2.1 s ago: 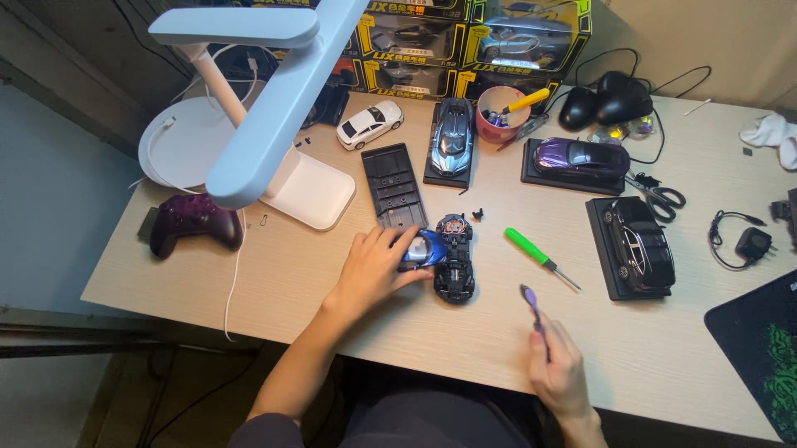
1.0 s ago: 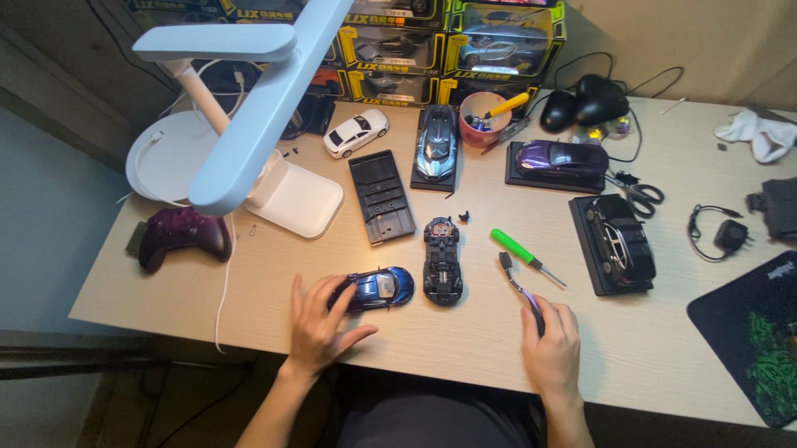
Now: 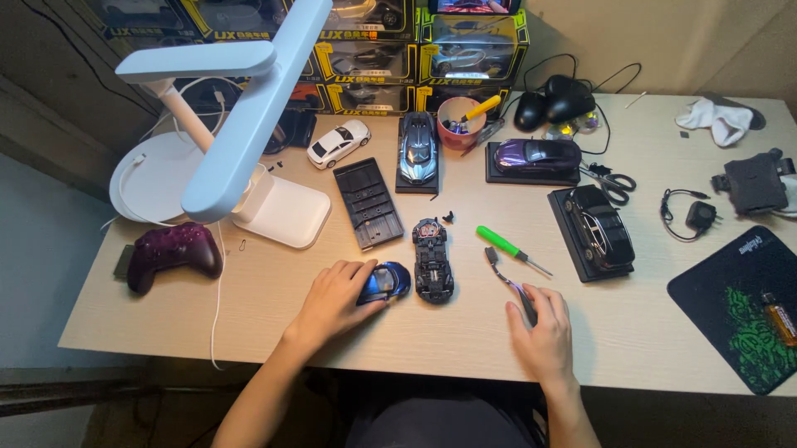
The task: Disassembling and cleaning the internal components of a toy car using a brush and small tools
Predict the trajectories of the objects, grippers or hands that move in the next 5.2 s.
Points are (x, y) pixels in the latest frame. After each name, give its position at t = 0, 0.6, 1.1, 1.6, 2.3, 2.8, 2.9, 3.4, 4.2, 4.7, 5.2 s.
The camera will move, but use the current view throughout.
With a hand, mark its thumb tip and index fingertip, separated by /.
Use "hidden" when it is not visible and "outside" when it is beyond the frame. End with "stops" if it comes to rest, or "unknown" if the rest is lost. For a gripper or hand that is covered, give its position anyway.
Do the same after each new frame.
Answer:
blue toy car body: (377, 283) (430, 247) (432, 247) (435, 249) (436, 258) (434, 258) (432, 247) (430, 230) stops
left hand: (385, 305)/(375, 263) (442, 256)/(408, 228) (451, 247)/(409, 237) (454, 247)/(405, 232) (436, 268)/(409, 250) (432, 267)/(429, 251) (425, 257)/(422, 238) (426, 245)/(413, 221) (432, 265)/(421, 218) (439, 266)/(415, 218) (438, 267)/(415, 218)
right hand: (512, 306)/(525, 286) (500, 325)/(500, 325) (438, 316)/(477, 268) (437, 321)/(473, 271) (444, 304)/(465, 266) (438, 270)/(435, 251) (434, 258)/(433, 242) (429, 240)/(432, 229) (433, 248)/(443, 236) (428, 254)/(439, 244) (427, 254)/(438, 244)

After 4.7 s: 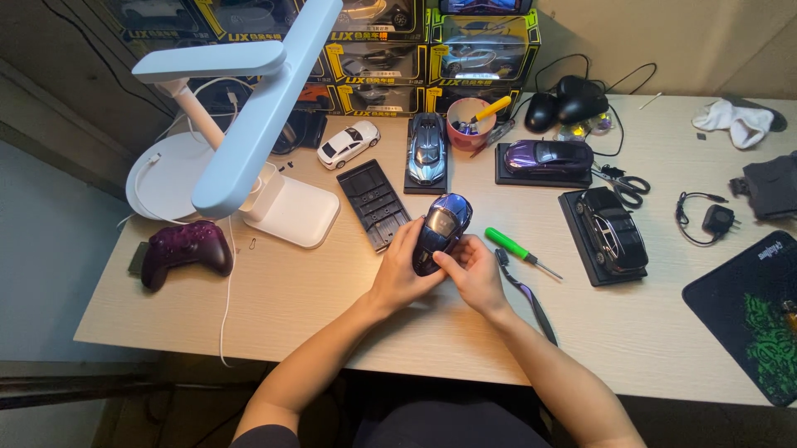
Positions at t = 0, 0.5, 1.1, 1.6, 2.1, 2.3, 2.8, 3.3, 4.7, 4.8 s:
blue toy car body: (441, 231) (441, 232) (441, 231) (442, 231) (441, 232) (441, 232) (438, 233) (423, 234) (332, 196) (332, 196)
black toy car chassis: hidden hidden hidden hidden hidden hidden hidden (423, 234) (331, 196) (331, 196)
left hand: (447, 266)/(423, 218) (446, 267)/(423, 218) (444, 266)/(424, 218) (445, 266)/(425, 218) (444, 266)/(424, 219) (444, 267)/(424, 219) (439, 261)/(422, 217) (418, 254)/(434, 229) (323, 212)/(347, 187) (322, 211)/(348, 187)
right hand: (436, 254)/(447, 244) (435, 254)/(447, 244) (434, 254)/(447, 244) (434, 255)/(446, 244) (434, 255)/(447, 245) (433, 255)/(446, 245) (434, 254)/(440, 248) (497, 224)/(471, 225) (389, 230)/(393, 232) (392, 231)/(394, 232)

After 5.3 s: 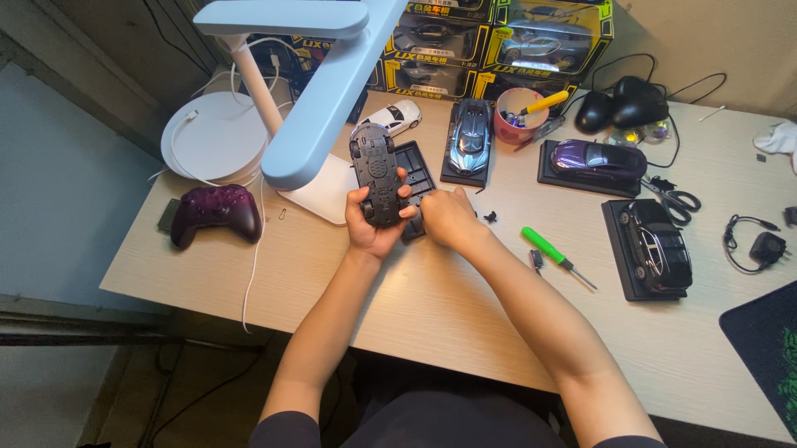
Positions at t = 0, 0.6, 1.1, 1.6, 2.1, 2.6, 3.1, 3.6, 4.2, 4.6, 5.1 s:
blue toy car body: (376, 175) (384, 178) (434, 204) (459, 227) (464, 233) (465, 233) (465, 233) (466, 234) stops
black toy car chassis: (376, 175) (384, 178) (434, 204) (459, 227) (464, 233) (465, 233) (465, 233) (466, 234) (473, 241) stops
tiny dark screw: hidden hidden (486, 218) (506, 215) (507, 213) (505, 215) (508, 214) (500, 214) hidden hidden hidden
left hand: (366, 191)/(392, 167) (373, 192)/(400, 171) (415, 199)/(449, 198) (444, 218)/(477, 225) (454, 228)/(476, 224) (456, 228)/(475, 223) (454, 223)/(483, 230) (455, 225)/(484, 230) (457, 231)/(491, 236) (455, 226)/(489, 242) (463, 237)/(481, 224)
right hand: (429, 219)/(430, 217) (435, 202)/(440, 206) (496, 203)/(491, 217) (509, 218)/(511, 215) (511, 217)/(510, 214) (510, 216)/(508, 215) (514, 217)/(511, 215) (504, 218)/(504, 211) (505, 211)/(509, 203) (472, 232)/(470, 225) (471, 235)/(473, 224)

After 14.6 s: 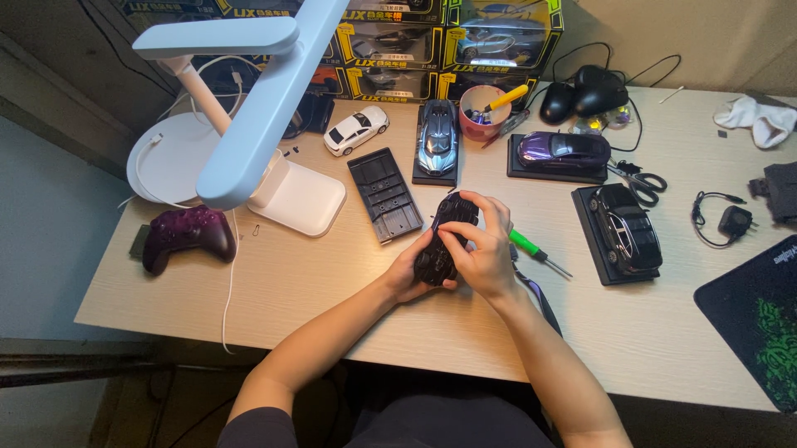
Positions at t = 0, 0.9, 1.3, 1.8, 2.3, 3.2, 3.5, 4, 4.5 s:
right hand: (442, 227)/(444, 229) (442, 227)/(444, 228) (442, 227)/(443, 228) (453, 223)/(453, 221) (439, 233)/(439, 226) (439, 238)/(445, 224) (442, 233)/(457, 205) (448, 235)/(476, 185) (451, 236)/(470, 185)

